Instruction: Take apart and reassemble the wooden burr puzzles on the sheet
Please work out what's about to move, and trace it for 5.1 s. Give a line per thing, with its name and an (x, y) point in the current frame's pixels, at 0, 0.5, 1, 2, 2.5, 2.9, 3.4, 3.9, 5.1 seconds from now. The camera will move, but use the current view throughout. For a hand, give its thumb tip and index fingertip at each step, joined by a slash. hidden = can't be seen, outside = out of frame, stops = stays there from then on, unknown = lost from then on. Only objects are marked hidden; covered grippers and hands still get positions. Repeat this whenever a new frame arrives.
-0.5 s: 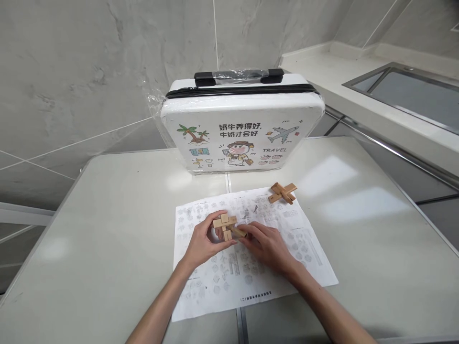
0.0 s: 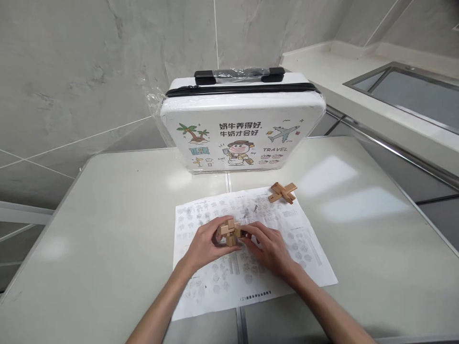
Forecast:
light wooden burr puzzle: (232, 232) (231, 236) (230, 236) (260, 205) (263, 200) stops
left hand: (241, 248)/(234, 218) (242, 253)/(237, 223) (242, 255)/(237, 222) (232, 232)/(230, 213) (232, 232)/(232, 218) (231, 232)/(216, 244) (232, 235)/(213, 245) stops
right hand: (244, 237)/(237, 230) (244, 241)/(237, 235) (244, 237)/(238, 226) (263, 208)/(259, 215) (264, 209)/(260, 209) (255, 215)/(254, 221) (254, 217)/(253, 222) (254, 217)/(252, 223) (290, 196)/(279, 203)

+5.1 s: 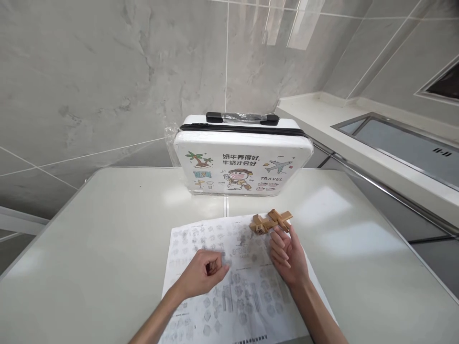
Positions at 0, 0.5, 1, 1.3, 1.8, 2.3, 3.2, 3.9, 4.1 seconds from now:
darker three-slat wooden cross puzzle: (280, 220) (291, 219) (225, 262) (219, 265) (219, 265) (218, 270) (221, 269) (222, 267) (221, 265)
left hand: (229, 265)/(210, 274) (229, 266)/(212, 275) (210, 302)/(220, 229) (212, 319)/(231, 261) (219, 313)/(231, 246) (218, 315)/(230, 249) (228, 304)/(229, 244) (229, 292)/(226, 241) (228, 287)/(224, 238)
right hand: (288, 225)/(277, 231) (286, 230)/(280, 240) (236, 270)/(244, 292) (230, 271)/(236, 295) (232, 267)/(237, 289) (231, 271)/(235, 293) (232, 265)/(230, 276) (235, 269)/(228, 264) (236, 265)/(229, 250)

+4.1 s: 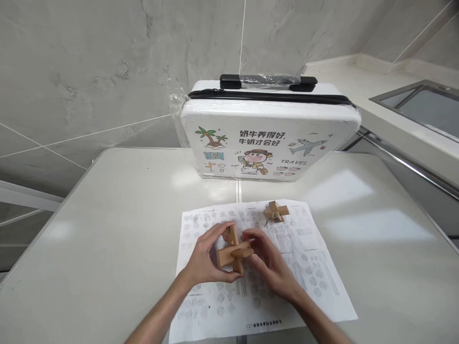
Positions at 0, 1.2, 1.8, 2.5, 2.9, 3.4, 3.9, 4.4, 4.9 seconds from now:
darker three-slat wooden cross puzzle: (235, 252) (219, 229) (228, 235) (240, 247) (237, 254) (229, 268) (226, 270) (227, 265) (235, 259)
left hand: (241, 274)/(237, 224) (204, 241)/(231, 218) (211, 240)/(240, 225) (237, 248)/(250, 238) (232, 243)/(242, 231) (231, 237)/(226, 246) (228, 235)/(226, 240) (226, 231)/(226, 235) (223, 228)/(224, 231)
right hand: (251, 254)/(242, 237) (251, 239)/(252, 237) (250, 238)/(248, 232) (251, 246)/(247, 246) (249, 254)/(245, 257) (239, 274)/(241, 275) (238, 281)/(238, 279) (228, 289)/(229, 272) (240, 271)/(242, 264)

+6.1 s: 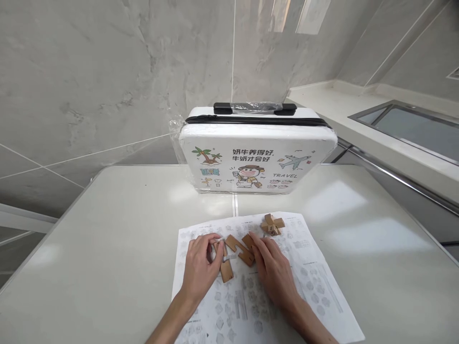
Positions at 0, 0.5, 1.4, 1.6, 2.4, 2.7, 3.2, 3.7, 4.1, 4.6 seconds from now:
light wooden burr puzzle: (272, 226) (272, 226) (272, 226) (272, 226) (272, 226) (272, 226) (272, 226) (273, 224) (270, 227) (245, 270)
darker three-slat wooden cross puzzle: (238, 251) (237, 255) (237, 264) (237, 267) (198, 241) (195, 241) (190, 240) stops
left hand: (222, 242)/(222, 240) (224, 245)/(224, 241) (245, 284)/(244, 241) (247, 292)/(246, 242) (206, 249)/(200, 221) (203, 249)/(198, 221) (253, 279)/(254, 278) (253, 272)/(249, 276) (247, 263)/(245, 265) (236, 284)/(248, 247)
right hand: (257, 249)/(249, 234) (251, 251)/(245, 245) (250, 250)/(248, 245) (250, 252)/(244, 248) (250, 253)/(244, 247) (250, 252)/(244, 248) (265, 235)/(255, 242) (276, 224)/(263, 232) (267, 229)/(263, 245) (246, 280)/(253, 309)

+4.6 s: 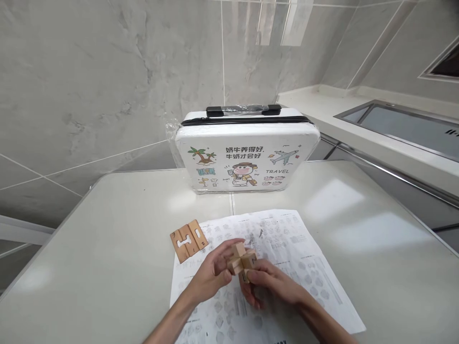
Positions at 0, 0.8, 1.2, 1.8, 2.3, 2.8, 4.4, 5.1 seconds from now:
light wooden burr puzzle: (241, 261) (238, 256) (238, 250) (232, 245) (237, 250) (244, 262) (238, 253) (234, 259)
left hand: (232, 274)/(245, 242) (244, 276)/(230, 238) (243, 265)/(228, 233) (234, 258)/(220, 229) (243, 267)/(229, 234) (251, 285)/(238, 246) (241, 268)/(236, 237) (242, 266)/(238, 239)
right hand: (243, 271)/(252, 301) (242, 262)/(234, 251) (239, 258)/(238, 244) (247, 253)/(247, 250) (250, 255)/(248, 247) (253, 257)/(246, 252) (251, 254)/(247, 249) (247, 260)/(240, 257)

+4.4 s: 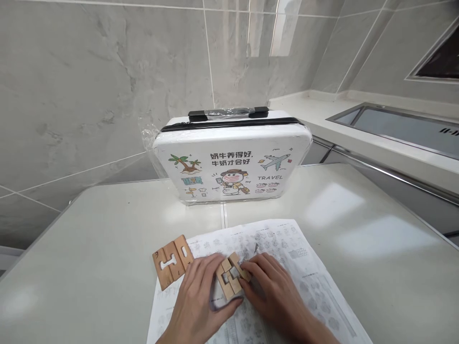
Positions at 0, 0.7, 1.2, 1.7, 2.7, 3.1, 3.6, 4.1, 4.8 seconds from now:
light wooden burr puzzle: (230, 277) (224, 285) (180, 323) (172, 323) (172, 328) stops
left hand: (234, 295)/(227, 258) (235, 293)/(230, 260) (193, 333)/(184, 292) (177, 332)/(171, 294) (162, 248)/(159, 242) (183, 271)/(190, 252) (186, 277)/(191, 254) (186, 273)/(182, 241) (184, 271)/(180, 241)
right hand: (245, 277)/(240, 271) (240, 286)/(231, 282) stops

